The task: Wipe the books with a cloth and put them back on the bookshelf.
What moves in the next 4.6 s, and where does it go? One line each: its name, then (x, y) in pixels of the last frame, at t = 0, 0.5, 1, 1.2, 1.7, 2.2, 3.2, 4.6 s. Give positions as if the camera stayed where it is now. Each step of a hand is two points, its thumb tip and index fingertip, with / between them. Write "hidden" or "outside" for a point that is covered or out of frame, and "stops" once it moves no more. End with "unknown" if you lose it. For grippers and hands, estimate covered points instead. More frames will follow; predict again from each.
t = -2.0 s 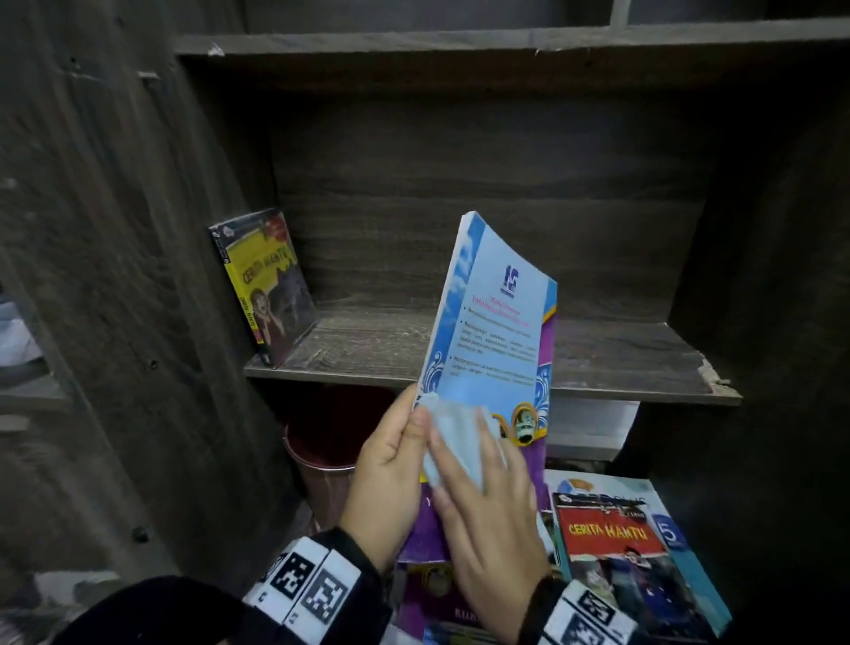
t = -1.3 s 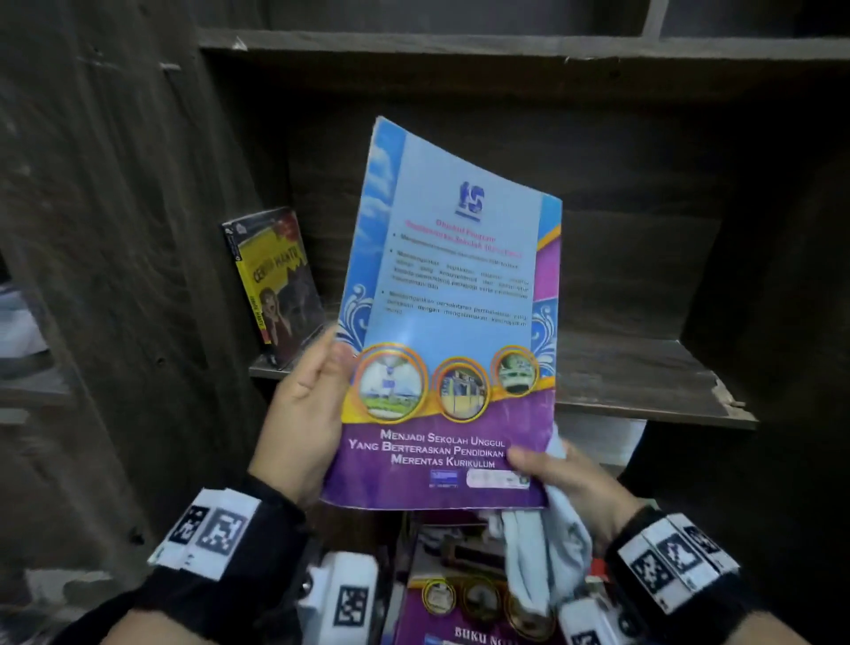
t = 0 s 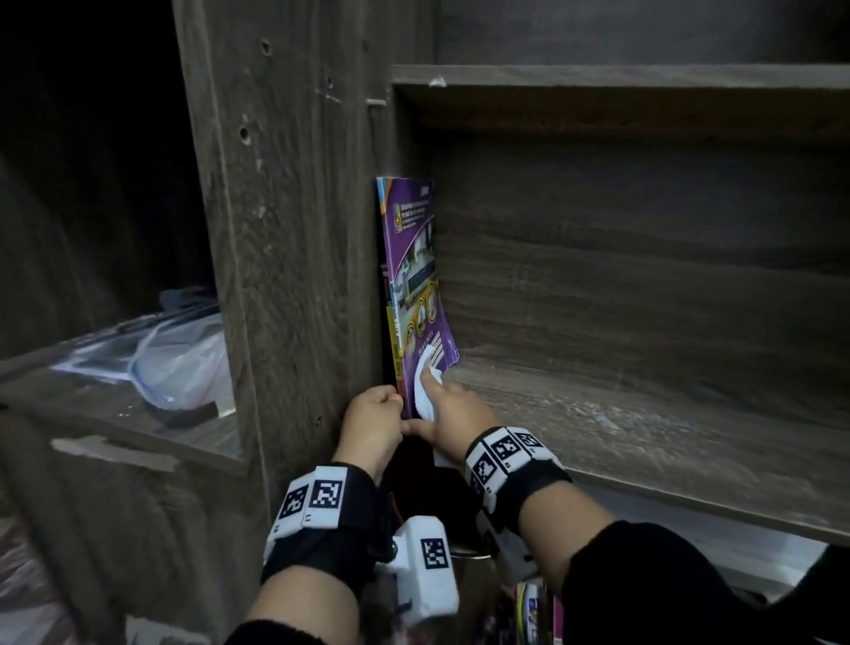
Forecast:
light blue cloth: (428, 386) (609, 572) outside outside outside outside outside outside
left hand: (396, 399)/(412, 402) (477, 499)/(471, 500) outside outside outside outside/(798, 609) outside/(820, 630) (792, 628)/(708, 493)
right hand: (397, 425)/(422, 362) (589, 587)/(586, 525) outside outside outside outside outside outside/(817, 537)

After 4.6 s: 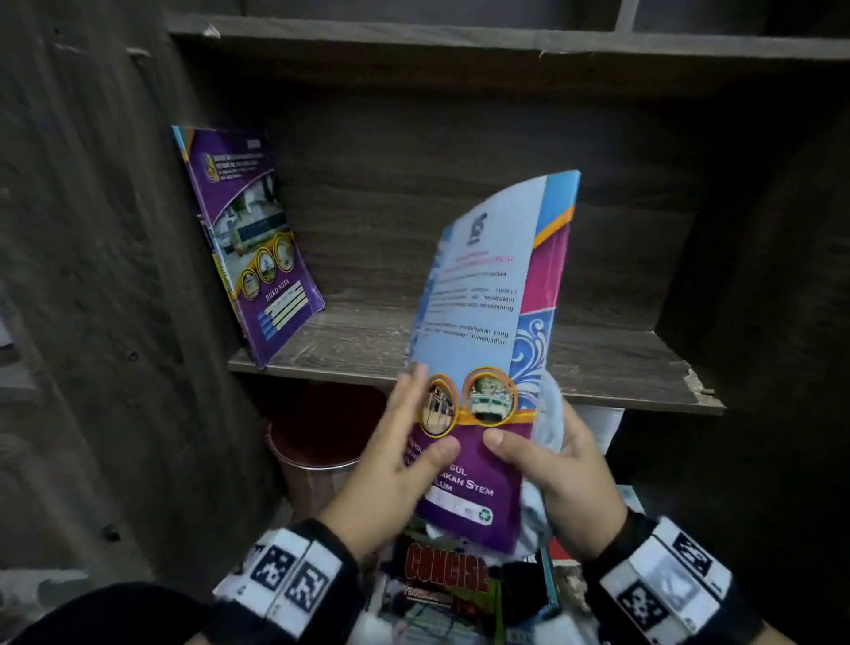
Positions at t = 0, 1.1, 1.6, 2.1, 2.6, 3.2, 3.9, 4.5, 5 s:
light blue cloth: (545, 439) (505, 407) (531, 394) (482, 405) (519, 392) (508, 391) (537, 394) (496, 509) (357, 372)
magenta and blue notebook: (489, 359) (500, 381) (506, 441) (502, 418) (531, 472) (540, 486) (519, 439) (421, 311) (315, 229)
left hand: (459, 436)/(430, 364) (428, 418)/(445, 396) (440, 448)/(460, 425) (438, 437)/(453, 417) (468, 488)/(489, 453) (479, 503)/(502, 468) (460, 461)/(476, 439) (313, 336)/(332, 332) (239, 345)/(243, 340)
right hand: (486, 444)/(490, 380) (500, 425)/(495, 376) (521, 377)/(532, 334) (479, 447)/(463, 389) (499, 418)/(502, 366) (499, 423)/(497, 367) (515, 417)/(537, 358) (468, 447)/(452, 404) (351, 311)/(353, 281)

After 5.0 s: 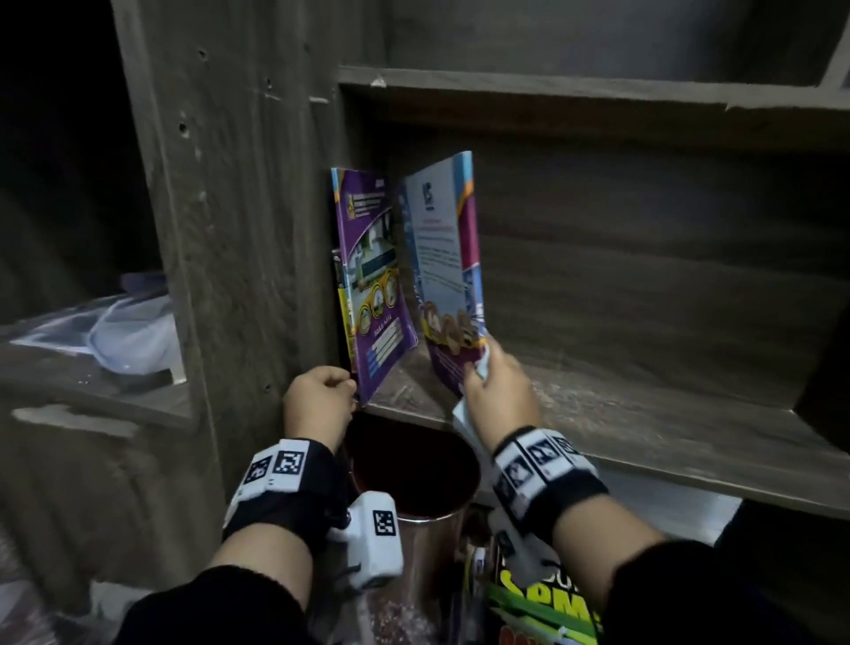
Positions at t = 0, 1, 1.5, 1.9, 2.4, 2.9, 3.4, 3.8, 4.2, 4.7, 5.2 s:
light blue cloth: (471, 426) (435, 463) outside outside outside (657, 524) (648, 513) outside (813, 541) (645, 554) (670, 555)
magenta and blue notebook: (445, 273) (390, 279) stops
small green Concise book: (538, 628) (538, 628) (538, 628) (538, 628) outside (650, 570) (660, 527) (694, 499) (653, 514) (648, 536) (645, 546)
left hand: (349, 382)/(354, 377) (377, 436)/(381, 444) (464, 588)/outside unknown
right hand: (472, 360)/(473, 327) (412, 436)/(408, 408) outside/(601, 635) outside outside/(567, 625) (653, 593)/(637, 516) (654, 577)/(637, 495) (685, 556)/(620, 492) (735, 532)/(714, 467) (628, 636)/(600, 549) outside/(640, 551)

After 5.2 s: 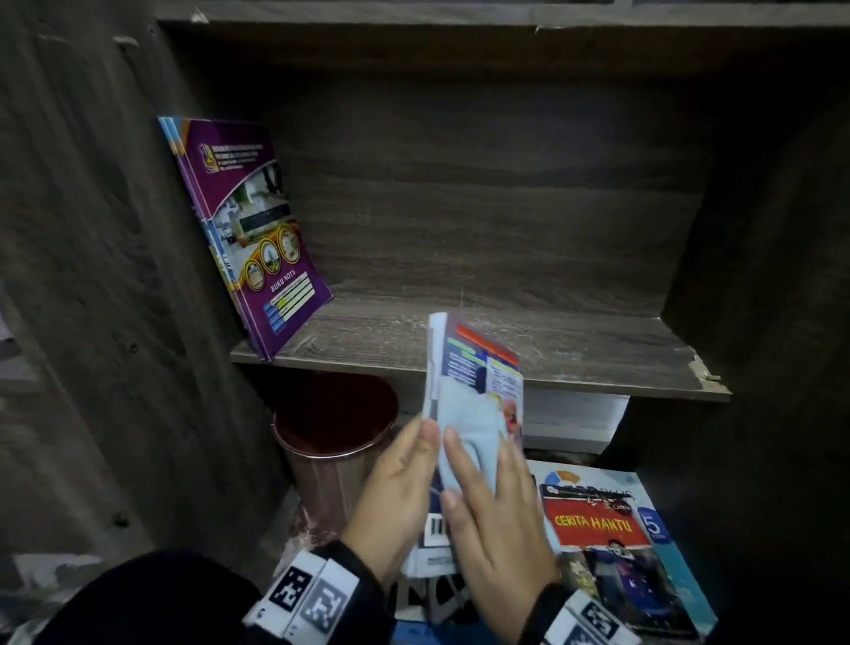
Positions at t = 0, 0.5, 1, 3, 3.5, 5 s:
light blue cloth: (470, 432) (510, 532) (420, 461) (503, 576) (510, 584) (594, 367)
small green Concise book: (467, 432) (424, 378) (394, 315) (272, 271) stops
black Modul SPM mathematics book: (438, 605) (438, 605) (438, 605) (438, 605) (438, 605) (507, 456)
left hand: (438, 419)/(465, 415) (407, 386)/(410, 353) (317, 348)/(308, 338) (404, 581)/(398, 564) (435, 586)/(415, 603) (467, 483)/(473, 429)
right hand: (457, 505)/(452, 434) (477, 451)/(467, 420) (382, 382)/(395, 371) (481, 631)/(494, 558) (497, 628)/(498, 565) (580, 375)/(587, 338)

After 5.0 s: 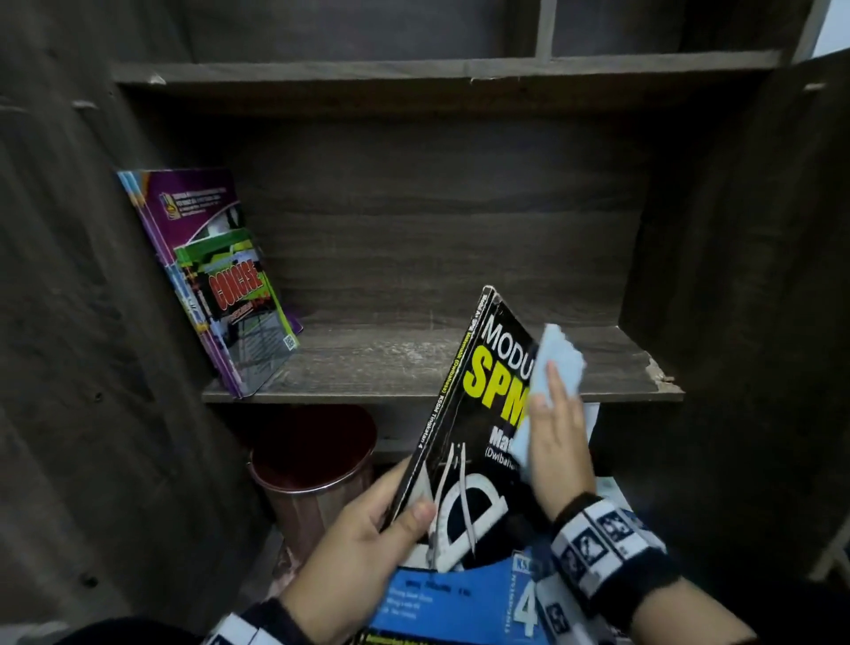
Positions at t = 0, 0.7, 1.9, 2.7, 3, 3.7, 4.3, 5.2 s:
light blue cloth: (551, 379) (415, 502) (453, 530) (552, 404) (527, 392) (459, 415) (497, 395) (562, 390)
black Modul SPM mathematics book: (471, 472) (432, 403) (449, 380) (423, 369) (415, 385) (500, 458) (490, 454) (455, 434)
left hand: (435, 502)/(439, 449) (385, 442)/(397, 418) (407, 483)/(429, 415) (370, 440)/(360, 402) (368, 436)/(370, 404) (443, 516)/(453, 466) (440, 508)/(458, 458) (388, 487)/(405, 432)
right hand: (538, 388)/(542, 352) (390, 556)/(386, 479) (442, 471)/(438, 403) (513, 413)/(516, 343) (498, 417)/(519, 372) (451, 468)/(444, 404) (490, 422)/(494, 363) (552, 364)/(574, 339)

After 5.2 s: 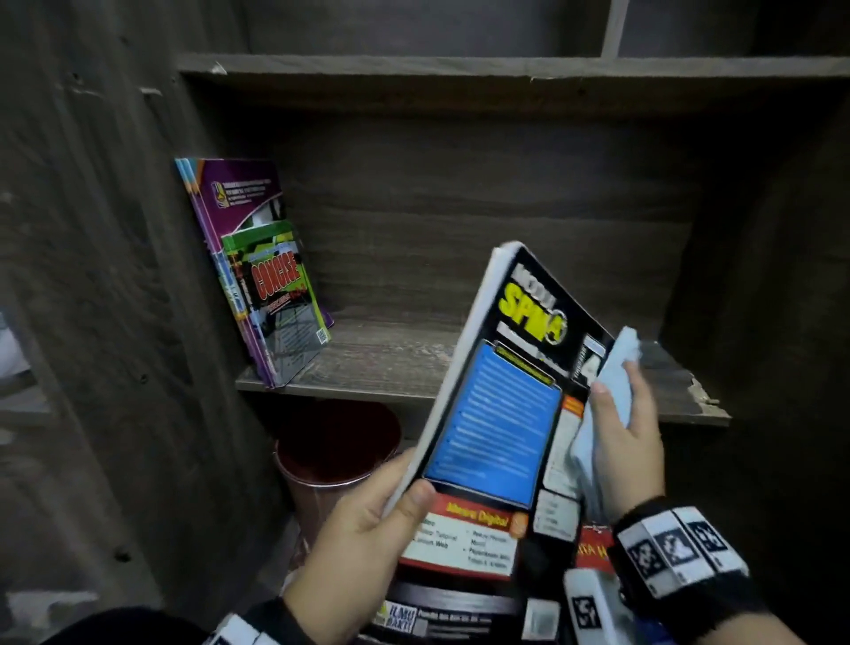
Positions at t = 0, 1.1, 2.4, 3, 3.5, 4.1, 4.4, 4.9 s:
light blue cloth: (606, 406) (352, 380) (461, 550) (516, 635) (558, 518) (602, 366) (506, 415) (565, 377)
black Modul SPM mathematics book: (505, 446) (306, 241) (271, 266) stops
pink Science workbook: (504, 625) (504, 625) (504, 625) (504, 625) (551, 633) (593, 510) (563, 419) (603, 451)
left hand: (431, 493)/(447, 437) (252, 367)/(257, 353) (328, 474)/(334, 477) (416, 620)/(414, 634) (496, 572)/(511, 535) (493, 505)/(507, 453) (487, 480)/(486, 426) (516, 518)/(515, 451)
right hand: (598, 379)/(620, 354) (339, 324)/(340, 287) (430, 539)/(431, 502) outside/(510, 601) (535, 527)/(549, 484) (576, 388)/(590, 343) (492, 461)/(499, 399) (540, 408)/(559, 356)

